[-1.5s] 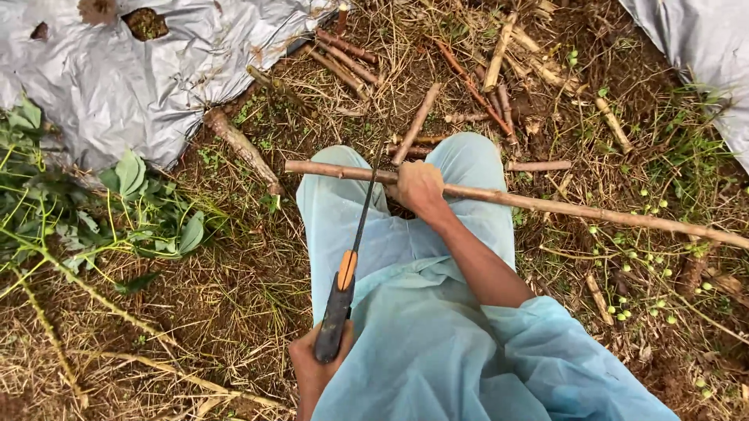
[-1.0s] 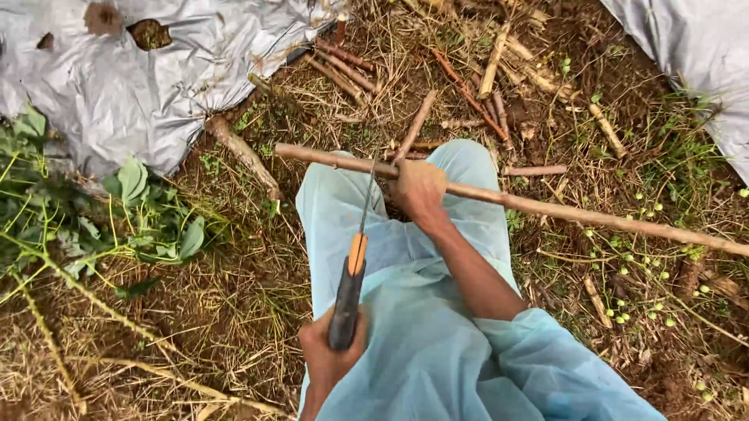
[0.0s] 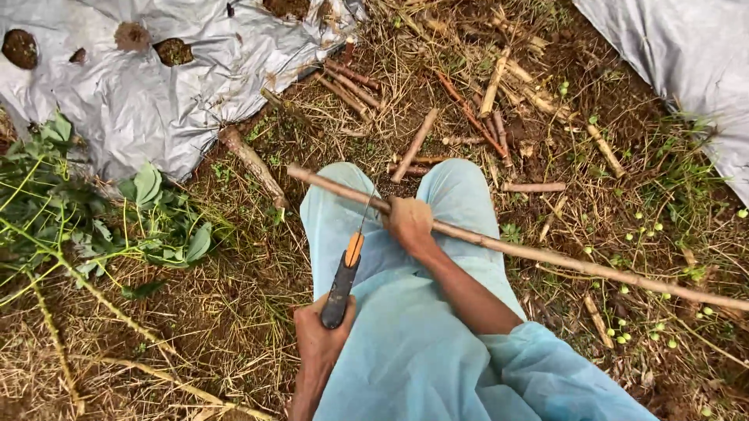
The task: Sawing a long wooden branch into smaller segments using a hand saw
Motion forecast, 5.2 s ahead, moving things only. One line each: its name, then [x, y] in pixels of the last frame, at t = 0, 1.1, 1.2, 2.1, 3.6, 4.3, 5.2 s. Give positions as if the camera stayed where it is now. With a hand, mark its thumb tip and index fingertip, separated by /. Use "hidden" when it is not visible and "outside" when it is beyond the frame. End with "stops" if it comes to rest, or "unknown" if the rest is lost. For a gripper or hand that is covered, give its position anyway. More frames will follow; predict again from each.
hand saw with black and orange handle: [353, 249] [373, 230] [372, 245] [367, 232] [377, 231] [373, 243] [311, 199]
long wooden branch: [517, 250] [519, 254] [524, 245] [521, 249] [539, 240] [537, 246] [582, 252]
left hand: [352, 303]/[345, 310] [365, 287]/[360, 296] [367, 306]/[361, 317] [360, 290]/[351, 300] [366, 293]/[360, 302] [361, 303]/[355, 308] [313, 283]/[314, 285]
right hand: [383, 210]/[394, 213] [392, 209]/[403, 216] [404, 197]/[412, 207] [386, 201]/[400, 200] [406, 181]/[418, 188] [407, 195]/[417, 189] [435, 214]/[445, 201]

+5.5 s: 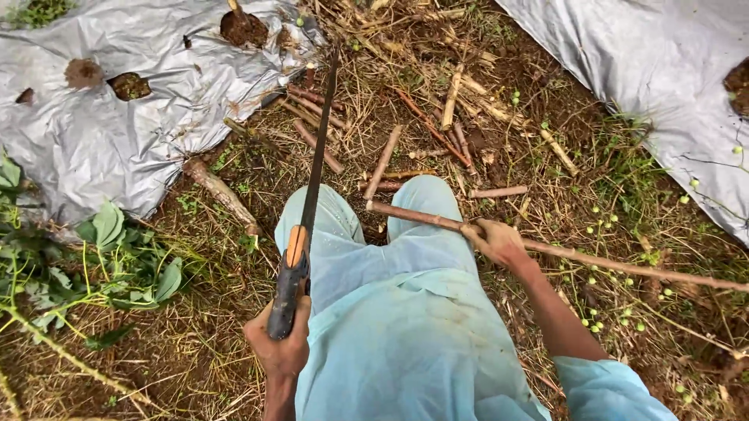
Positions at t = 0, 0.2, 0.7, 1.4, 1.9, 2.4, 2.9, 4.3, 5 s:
hand saw with black and orange handle: [303, 222] [306, 225] [340, 261] [346, 252] [349, 251] [350, 250] [350, 253] [346, 254] [340, 263]
long wooden branch: [557, 251] [521, 247] [496, 244] [491, 236] [490, 237] [492, 234] stops
left hand: [305, 303]/[305, 310] [310, 304]/[307, 308] [345, 321]/[336, 332] [353, 321]/[343, 315] [357, 318]/[349, 304] [367, 312]/[356, 326] [366, 317]/[357, 323] [366, 321]/[358, 331] [350, 320]/[348, 339]
right hand: [464, 230]/[477, 241] [407, 221]/[425, 229] [373, 220]/[385, 226] [354, 210]/[372, 218] [361, 216]/[374, 217] [359, 213]/[376, 218] [357, 212]/[381, 220] [353, 210]/[375, 218] [372, 207]/[379, 209]

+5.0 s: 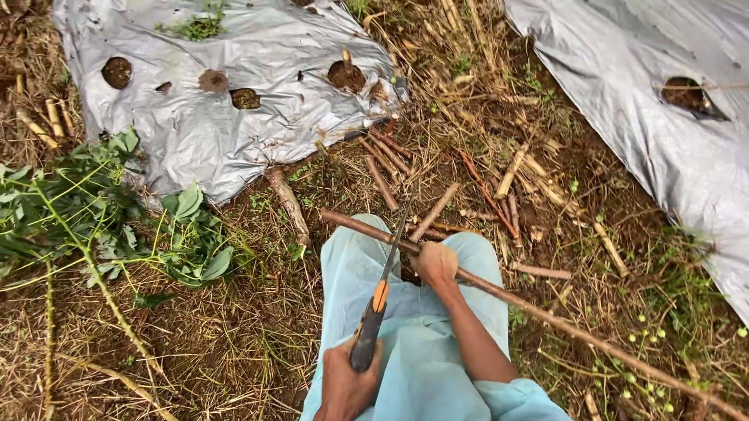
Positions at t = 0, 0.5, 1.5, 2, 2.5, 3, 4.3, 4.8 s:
hand saw with black and orange handle: [380, 292] [390, 277] [384, 300] [376, 292] [374, 281] [372, 283] [393, 270] [385, 299]
left hand: [377, 349]/[371, 367] [380, 340]/[375, 321] [379, 357]/[373, 360] [369, 346]/[362, 346] [366, 339]/[356, 337] [366, 338]/[355, 343] [394, 332]/[376, 344] [388, 358]/[366, 375]

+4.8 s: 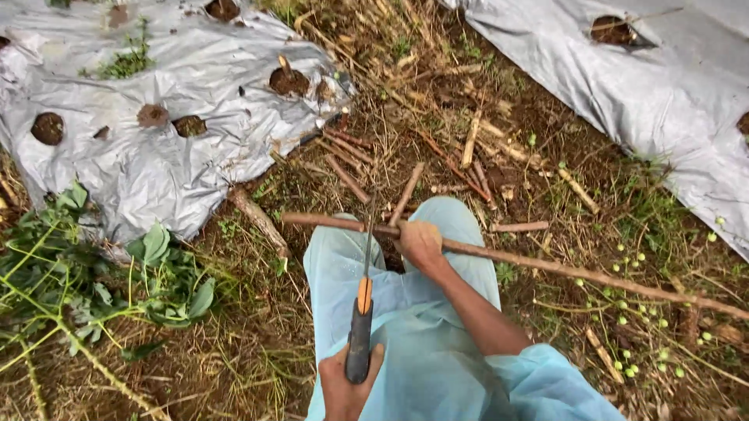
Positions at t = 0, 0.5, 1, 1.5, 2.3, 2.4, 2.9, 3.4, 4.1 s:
hand saw with black and orange handle: [365, 292] [363, 306] [361, 312] [361, 303] [359, 260] [363, 241] [355, 265] [347, 301] [352, 274]
long wooden branch: [517, 260] [512, 253] [509, 252] [510, 255] [511, 260] [514, 261] [507, 260] [502, 258] [508, 256]
left hand: [380, 350]/[363, 372] [381, 365]/[366, 385] [373, 379]/[361, 390] [376, 362]/[364, 380] [368, 319]/[363, 333] [373, 295]/[365, 311] [363, 324]/[351, 345] [360, 360]/[343, 382] [361, 333]/[349, 354]

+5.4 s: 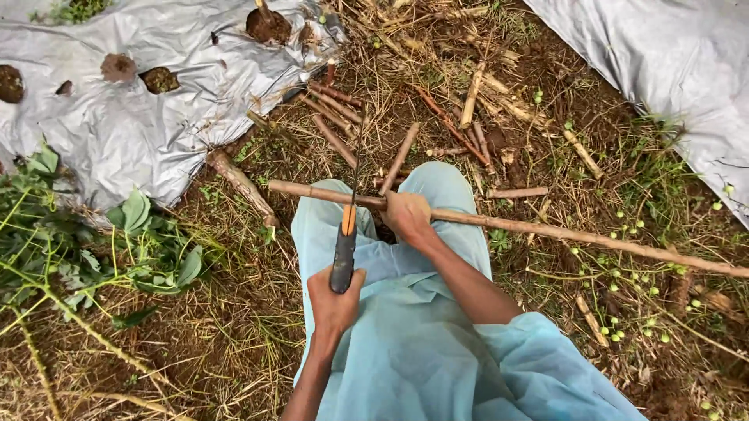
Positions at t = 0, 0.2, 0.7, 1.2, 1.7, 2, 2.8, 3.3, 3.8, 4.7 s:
hand saw with black and orange handle: [349, 219] [340, 244] [344, 233] [352, 218] [345, 242] [339, 265] [340, 257] [334, 262] [341, 257] [349, 219]
left hand: [360, 271]/[347, 293] [351, 308]/[339, 327] [352, 296]/[343, 311] [362, 271]/[351, 287] [354, 303]/[340, 323] [349, 335]/[342, 343] [348, 327]/[340, 342] [339, 335]/[327, 355] [347, 326]/[339, 337] [356, 273]/[346, 287]

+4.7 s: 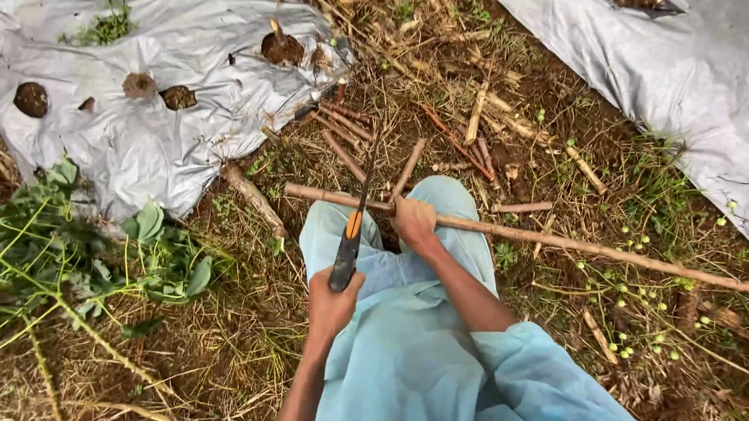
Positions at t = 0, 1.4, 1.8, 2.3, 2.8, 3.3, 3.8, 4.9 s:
hand saw with black and orange handle: [355, 222] [356, 238] [351, 231] [332, 259] [328, 269] [323, 267] [345, 217] [333, 270]
long wooden branch: [517, 234] [517, 242] [518, 242] [513, 242] [508, 245] [505, 243] [514, 247] [507, 250]
left hand: [361, 275]/[351, 289] [358, 296]/[344, 313] [351, 287]/[338, 303] [330, 325]/[325, 335] [323, 336]/[317, 349] [325, 328]/[308, 345] [342, 277]/[332, 288] [329, 338]/[314, 356]
right hand: [396, 212]/[398, 208] [398, 209]/[404, 215] [392, 212]/[403, 213] [395, 213]/[402, 216] [395, 219]/[400, 220] [389, 220]/[396, 222] [383, 235]/[395, 225] [394, 217]/[399, 216]

